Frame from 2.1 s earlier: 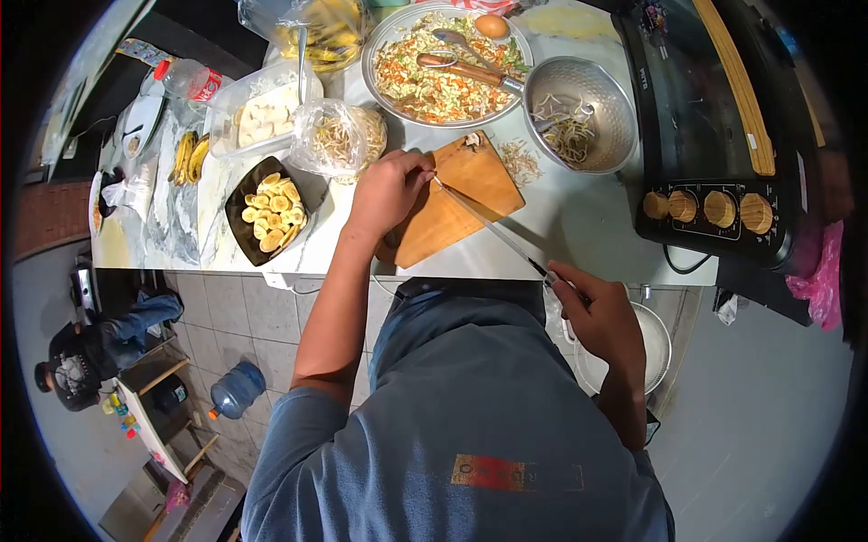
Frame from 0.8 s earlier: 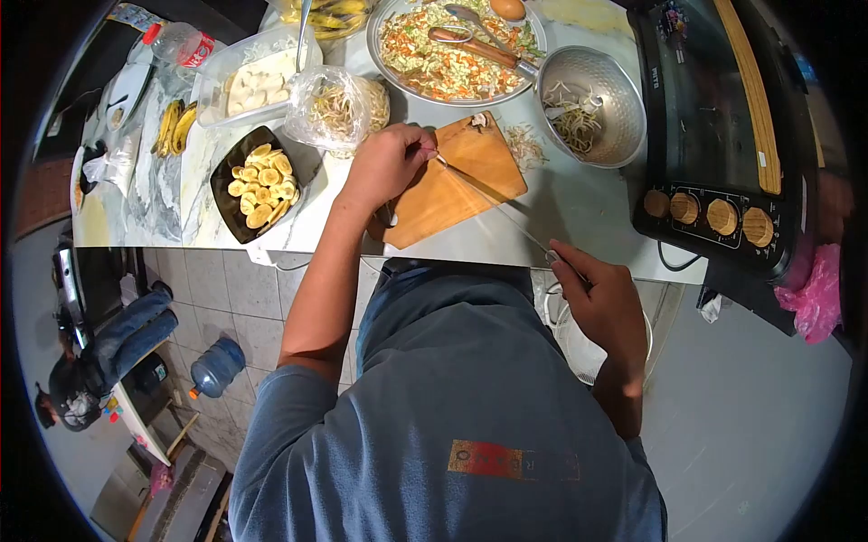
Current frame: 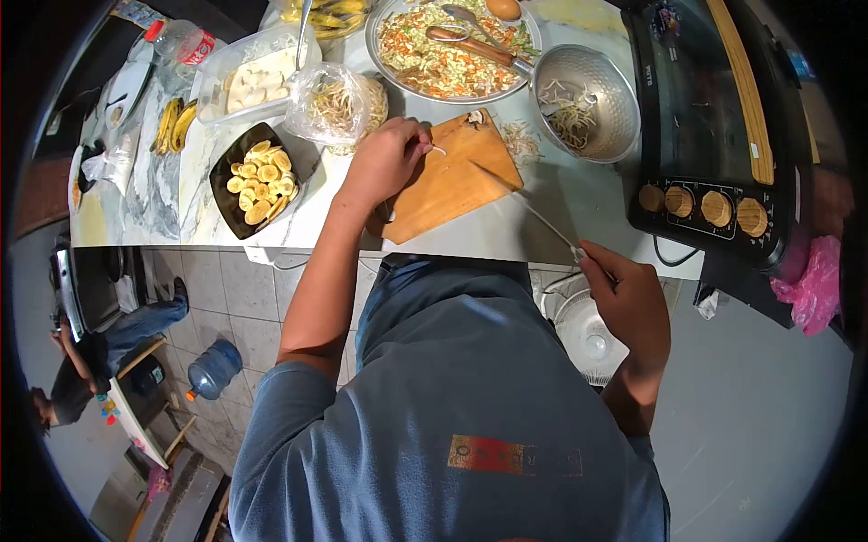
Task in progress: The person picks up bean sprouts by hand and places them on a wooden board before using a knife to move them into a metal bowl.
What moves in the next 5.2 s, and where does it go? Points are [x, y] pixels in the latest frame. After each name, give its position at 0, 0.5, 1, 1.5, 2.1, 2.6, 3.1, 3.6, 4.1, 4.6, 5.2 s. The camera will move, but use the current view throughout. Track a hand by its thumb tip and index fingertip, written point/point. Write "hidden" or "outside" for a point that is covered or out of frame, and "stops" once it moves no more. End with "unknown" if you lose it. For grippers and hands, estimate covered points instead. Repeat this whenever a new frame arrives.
long kitchen knife with black handle: [540, 218] [512, 223] [519, 206] [583, 213] [586, 239] [525, 205] [507, 203] [512, 202] [513, 203] [512, 207] [515, 210]
pale bean sprout: [435, 148] [440, 135] [446, 124] [496, 119] hidden hidden hidden hidden hidden hidden hidden
left hand: [426, 147]/[420, 142] [428, 136]/[420, 131] [431, 126]/[422, 123] [481, 119]/[476, 114] [534, 100]/[524, 96] [374, 175]/[370, 159] [376, 199]/[374, 188] [374, 185]/[369, 177] [377, 181]/[372, 176] [365, 175]/[360, 176] [378, 175]/[368, 163]
right hand: [585, 260]/[583, 247] [551, 263]/[549, 253] [553, 248]/[550, 237] [603, 267]/[611, 248] [599, 292]/[609, 271] [562, 255]/[565, 231] [548, 251]/[552, 225] [551, 251]/[556, 227] [552, 253]/[557, 227] [551, 255]/[556, 227] [553, 260]/[557, 232]

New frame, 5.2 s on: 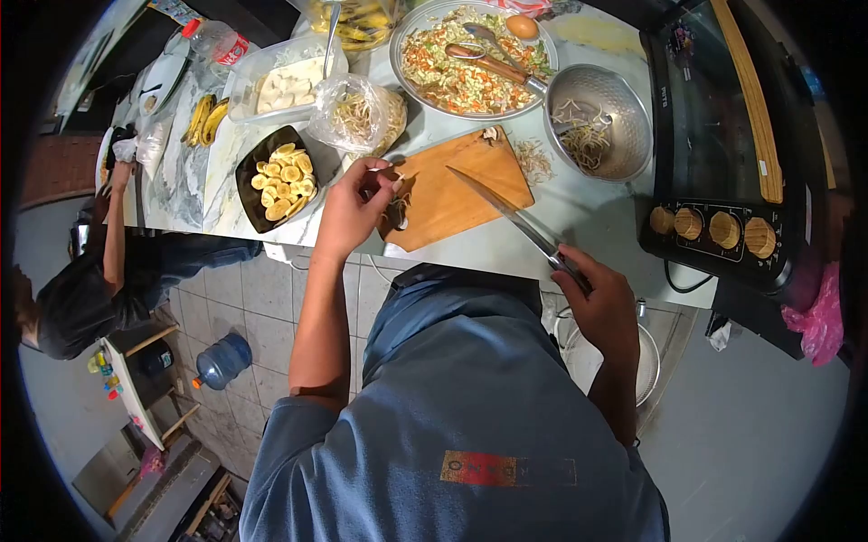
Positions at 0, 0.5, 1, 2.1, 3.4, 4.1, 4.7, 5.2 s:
long kitchen knife with black handle: [522, 225] [554, 234] [539, 237] [533, 236] [580, 261] [559, 226] [553, 215] [535, 220]
pale bean sprout: [381, 168] [431, 170] [479, 175] [478, 175] [588, 121] hidden hidden hidden
left hand: [394, 184]/[385, 171] [476, 178]/[465, 163] [477, 177]/[464, 173] [476, 178]/[463, 175] [583, 120]/[575, 117] [406, 172]/[396, 169] [389, 197]/[385, 189] [403, 208]/[396, 202]
right hand: [556, 276]/[563, 249] [578, 286]/[583, 268] [564, 286]/[568, 268] [559, 286]/[562, 272] [602, 310]/[602, 298] [602, 261]/[600, 240] [592, 257]/[593, 235] [572, 263]/[574, 237]

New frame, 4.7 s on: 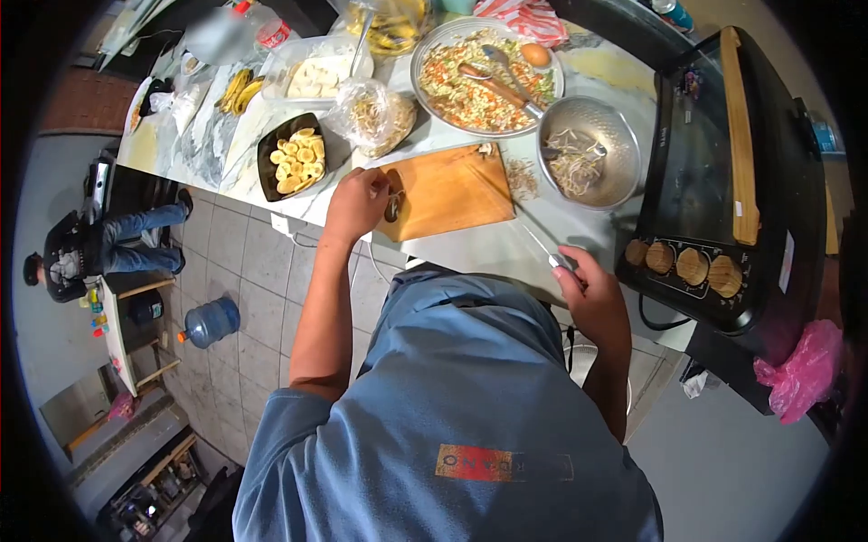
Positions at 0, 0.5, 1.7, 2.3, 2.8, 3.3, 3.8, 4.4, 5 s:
long kitchen knife with black handle: [526, 229] [509, 232] [519, 235] [506, 233] [496, 240] [493, 240] [492, 242] [536, 239] [556, 263]
left hand: [385, 191]/[384, 183] [397, 202]/[391, 196] [434, 181]/[427, 174] [443, 192]/[430, 184] [439, 197]/[429, 193] [440, 197]/[431, 195] [441, 193]/[433, 190] [443, 193]/[435, 188] [488, 163]/[480, 162]
right hand: [556, 273]/[563, 253] [536, 275]/[544, 252] [543, 275]/[553, 250] [530, 276]/[534, 259] [520, 282]/[524, 268] [517, 283]/[520, 270] [514, 283]/[517, 272] [550, 284]/[555, 271] [574, 310]/[577, 295]

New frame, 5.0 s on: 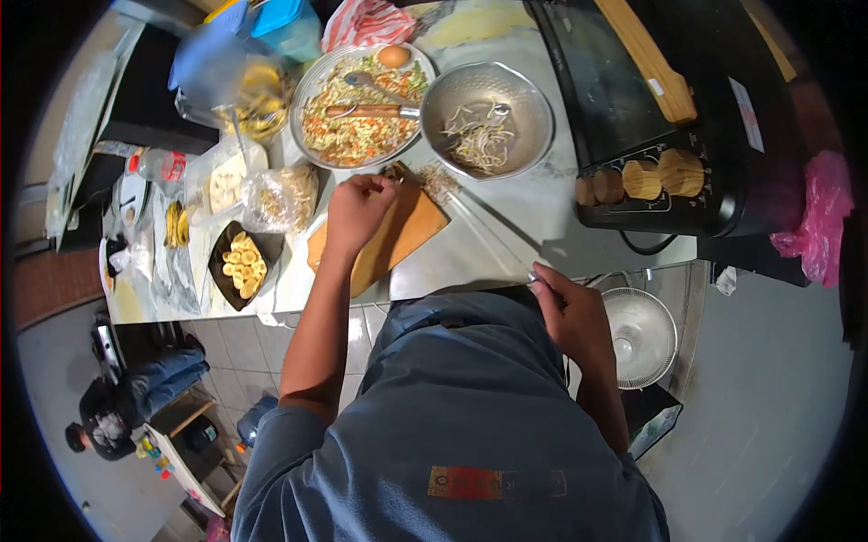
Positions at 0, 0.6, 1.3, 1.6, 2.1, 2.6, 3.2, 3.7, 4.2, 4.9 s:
long kitchen knife with black handle: [502, 248] [509, 241] [439, 240] [432, 246] [450, 241] [505, 254] [520, 251] [501, 245] [449, 251] [452, 239]
left hand: [392, 187]/[387, 189] [401, 136]/[396, 146] [312, 252]/[305, 242] [321, 241]/[317, 233] [326, 228]/[319, 228] [415, 170]/[406, 165] [409, 165]/[408, 153] [359, 194]/[355, 196] [334, 267]/[325, 262] [326, 248]/[324, 251]
right hand: [540, 287]/[540, 268] [549, 280]/[546, 261] [486, 263]/[482, 245] [478, 271]/[474, 252] [489, 269]/[488, 250] [543, 289]/[542, 270] [557, 288]/[555, 270] [537, 275]/[533, 256] [494, 270]/[487, 251] [497, 261]/[493, 244]

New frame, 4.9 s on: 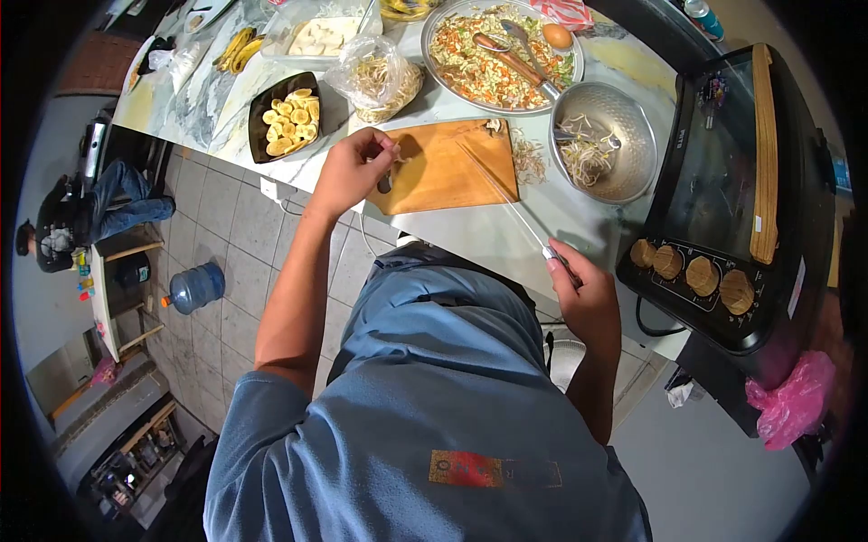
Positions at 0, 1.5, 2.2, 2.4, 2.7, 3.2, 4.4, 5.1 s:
long kitchen knife with black handle: [522, 220] [511, 217] [502, 215] [500, 218] [501, 216] [531, 223] [552, 256] [543, 218]
pale bean sprout: [399, 159] [458, 150] [454, 150] [454, 148] [454, 148] [455, 150] hidden hidden
left hand: [395, 153]/[390, 154] [453, 155]/[435, 152] [451, 159]/[440, 152] [452, 157]/[442, 151] [451, 154]/[441, 149] [449, 151]/[443, 151] [503, 115]/[499, 110] [448, 171]/[443, 159]
right hand: [552, 263]/[553, 246] [532, 264]/[535, 247] [522, 264]/[525, 248] [521, 264]/[524, 249] [520, 263]/[524, 247] [541, 269]/[547, 257] [563, 300]/[567, 283] [569, 258]/[570, 237]

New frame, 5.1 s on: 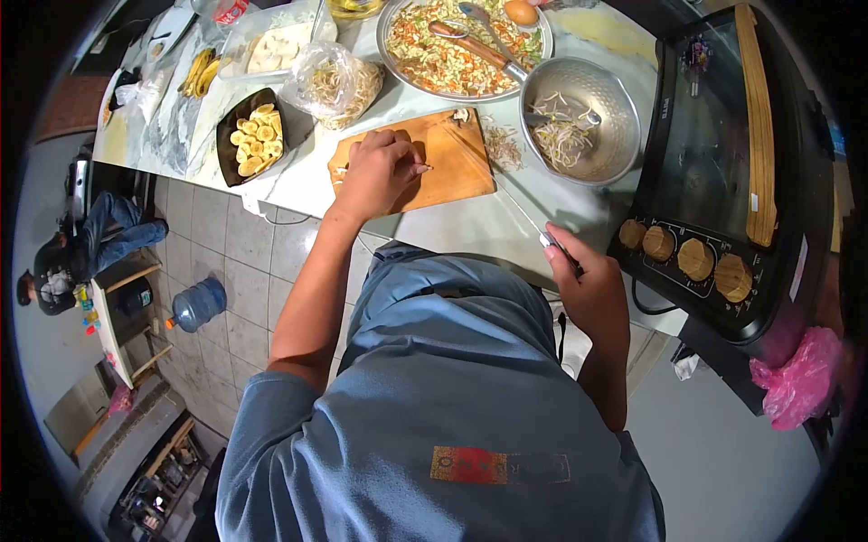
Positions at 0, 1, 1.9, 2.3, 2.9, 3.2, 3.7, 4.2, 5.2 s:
long kitchen knife with black handle: [519, 210] [531, 244] [473, 226] [488, 225] [510, 214] [495, 225] [487, 224] [497, 222] [551, 248]
pale bean sprout: hidden hidden hidden [355, 140] [432, 151] [430, 154] [431, 153] [428, 152] hidden
left hand: [419, 169]/[412, 158] [468, 102]/[475, 94] [367, 171]/[359, 164] [348, 146]/[353, 139] [426, 150]/[426, 147] [417, 162]/[416, 157] [420, 159]/[417, 154] [418, 157]/[416, 153] [534, 112]/[525, 103]
right hand: [550, 250]/[551, 227] [549, 292]/[553, 270] [506, 274]/[510, 251] [517, 272]/[521, 247] [535, 266]/[538, 244] [518, 269]/[522, 249] [512, 270]/[513, 251] [517, 267]/[522, 247] [565, 301]/[570, 281]

